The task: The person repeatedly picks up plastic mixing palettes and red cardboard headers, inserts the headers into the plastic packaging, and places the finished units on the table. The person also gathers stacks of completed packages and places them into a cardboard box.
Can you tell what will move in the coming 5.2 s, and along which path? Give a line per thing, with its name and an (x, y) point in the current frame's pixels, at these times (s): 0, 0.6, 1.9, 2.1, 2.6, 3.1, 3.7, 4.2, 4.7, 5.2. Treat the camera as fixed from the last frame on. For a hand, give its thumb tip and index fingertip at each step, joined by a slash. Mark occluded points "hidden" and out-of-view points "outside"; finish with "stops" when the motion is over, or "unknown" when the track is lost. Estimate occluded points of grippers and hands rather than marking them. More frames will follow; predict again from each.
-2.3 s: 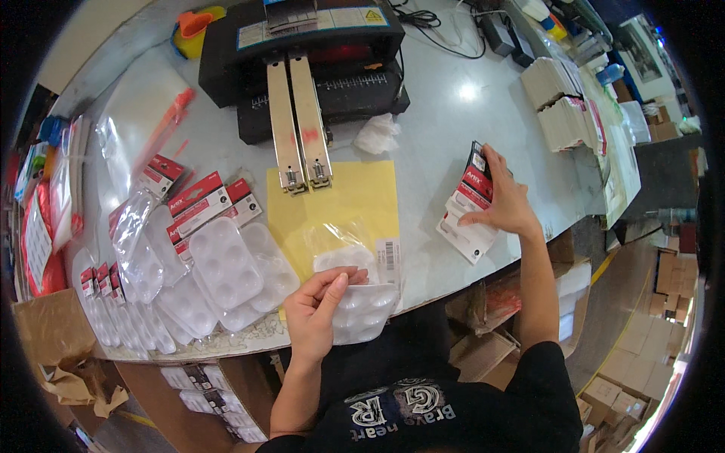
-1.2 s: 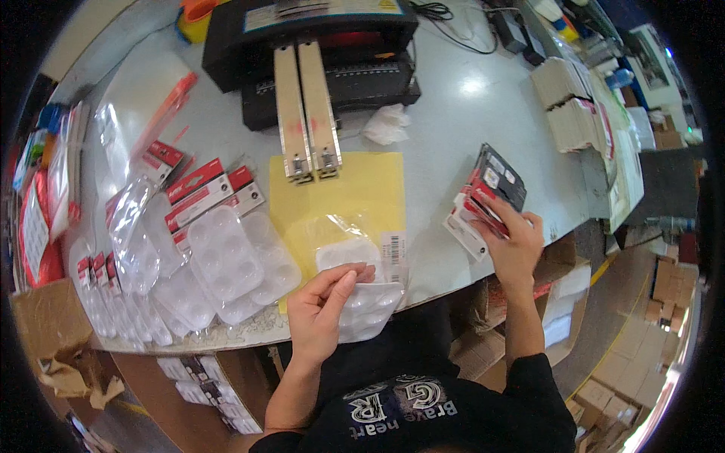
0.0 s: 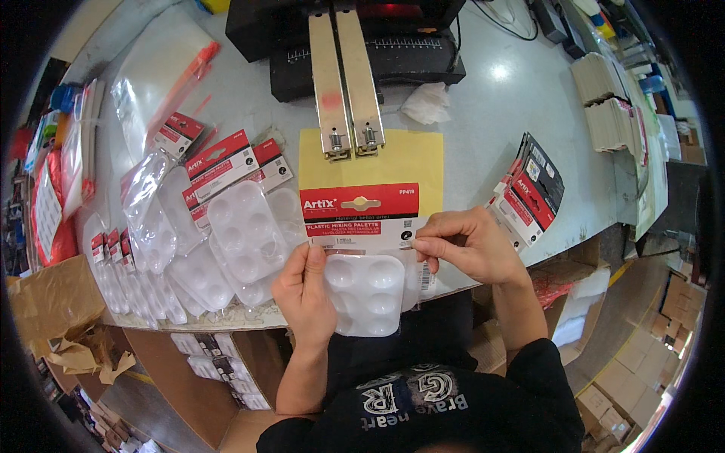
white palette in clear bag: (364, 294) (357, 227) (210, 251) stops
white palette in clear bag: (380, 240) (380, 240) (386, 282) (388, 282) (400, 309) (387, 306) (368, 290) (355, 224) (248, 226) (248, 226)
white palette in clear bag: hidden hidden hidden hidden (386, 283) (386, 283) (386, 283) (386, 283) (386, 283) (391, 298)
red cardboard header: (360, 216) (337, 142) (185, 184) stops
red cardboard header: hidden hidden (523, 191) (523, 191) (446, 238) (412, 236) (359, 208) (334, 142) (233, 157) (233, 157)
left hand: (315, 246)/(327, 245) (301, 166)/(313, 184) (337, 242)/(335, 246) (346, 241)/(346, 242) (389, 275)/(397, 262) (357, 265)/(360, 261) (311, 234)/(327, 242) (296, 168)/(308, 189) (316, 230)/(294, 226) (362, 248)/(367, 241)
right hand: (420, 247)/(415, 250) (393, 164)/(385, 170) (500, 224)/(541, 161) (497, 226)/(538, 163) (431, 268)/(437, 225) (414, 248)/(426, 221) (413, 230)/(417, 239) (388, 157)/(384, 167) (503, 214)/(543, 160) (512, 215)/(533, 187)

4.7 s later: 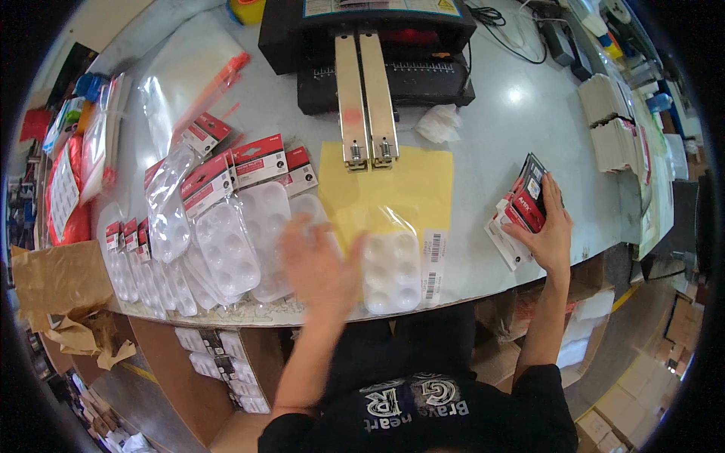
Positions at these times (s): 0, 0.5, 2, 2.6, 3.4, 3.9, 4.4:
white palette in clear bag: (391, 272) (398, 290) (391, 291) (368, 225) hidden hidden hidden
red cardboard header: (527, 204) (529, 216) (385, 230) (356, 154) hidden hidden hidden
stack of packaged palettes: hidden hidden hidden hidden (259, 218) (256, 225) (306, 224)
small bunch of packaged palettes: hidden hidden hidden hidden (171, 170) (171, 170) (202, 148)
left hand: (331, 235)/(311, 230) (373, 252)/(378, 247) (342, 256)/(353, 263) (319, 173)/(331, 192) (250, 234)/(209, 218) (257, 263)/(225, 232) (213, 161)/(173, 138)
right hand: (507, 230)/(546, 178) (515, 229)/(535, 203) (435, 262)/(437, 266) (403, 172)/(399, 179) (296, 196)/(312, 204) (272, 260)/(281, 218) (316, 273)/(314, 223)

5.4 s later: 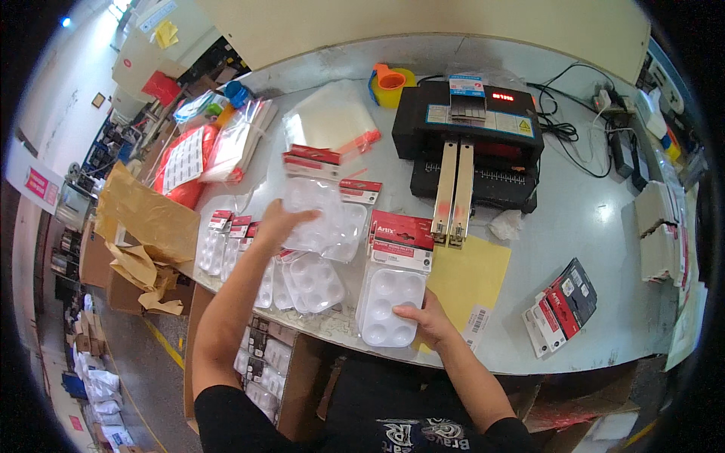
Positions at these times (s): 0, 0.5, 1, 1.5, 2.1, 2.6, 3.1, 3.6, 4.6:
stack of packaged palettes: (395, 280) (399, 277) (400, 278) (399, 280) (391, 268) (399, 318) (312, 272) (292, 294) (322, 291)
small bunch of packaged palettes: (312, 198) (368, 202) (312, 208) (320, 199) (276, 266) hidden hidden hidden hidden
left hand: (319, 216)/(311, 212) (375, 235)/(349, 214) (317, 217)/(293, 214) (318, 220)/(304, 206) (299, 307)/(274, 252) (355, 323)/(357, 283) (307, 281)/(301, 261) (299, 327)/(299, 299) (338, 308)/(360, 290)
right hand: (395, 310)/(396, 284) (400, 306)/(402, 281) (402, 312)/(404, 282) (400, 311)/(400, 284) (375, 313)/(382, 275) (390, 373)/(397, 320) (313, 288)/(329, 254) (297, 320)/(312, 262) (338, 351)/(361, 267)

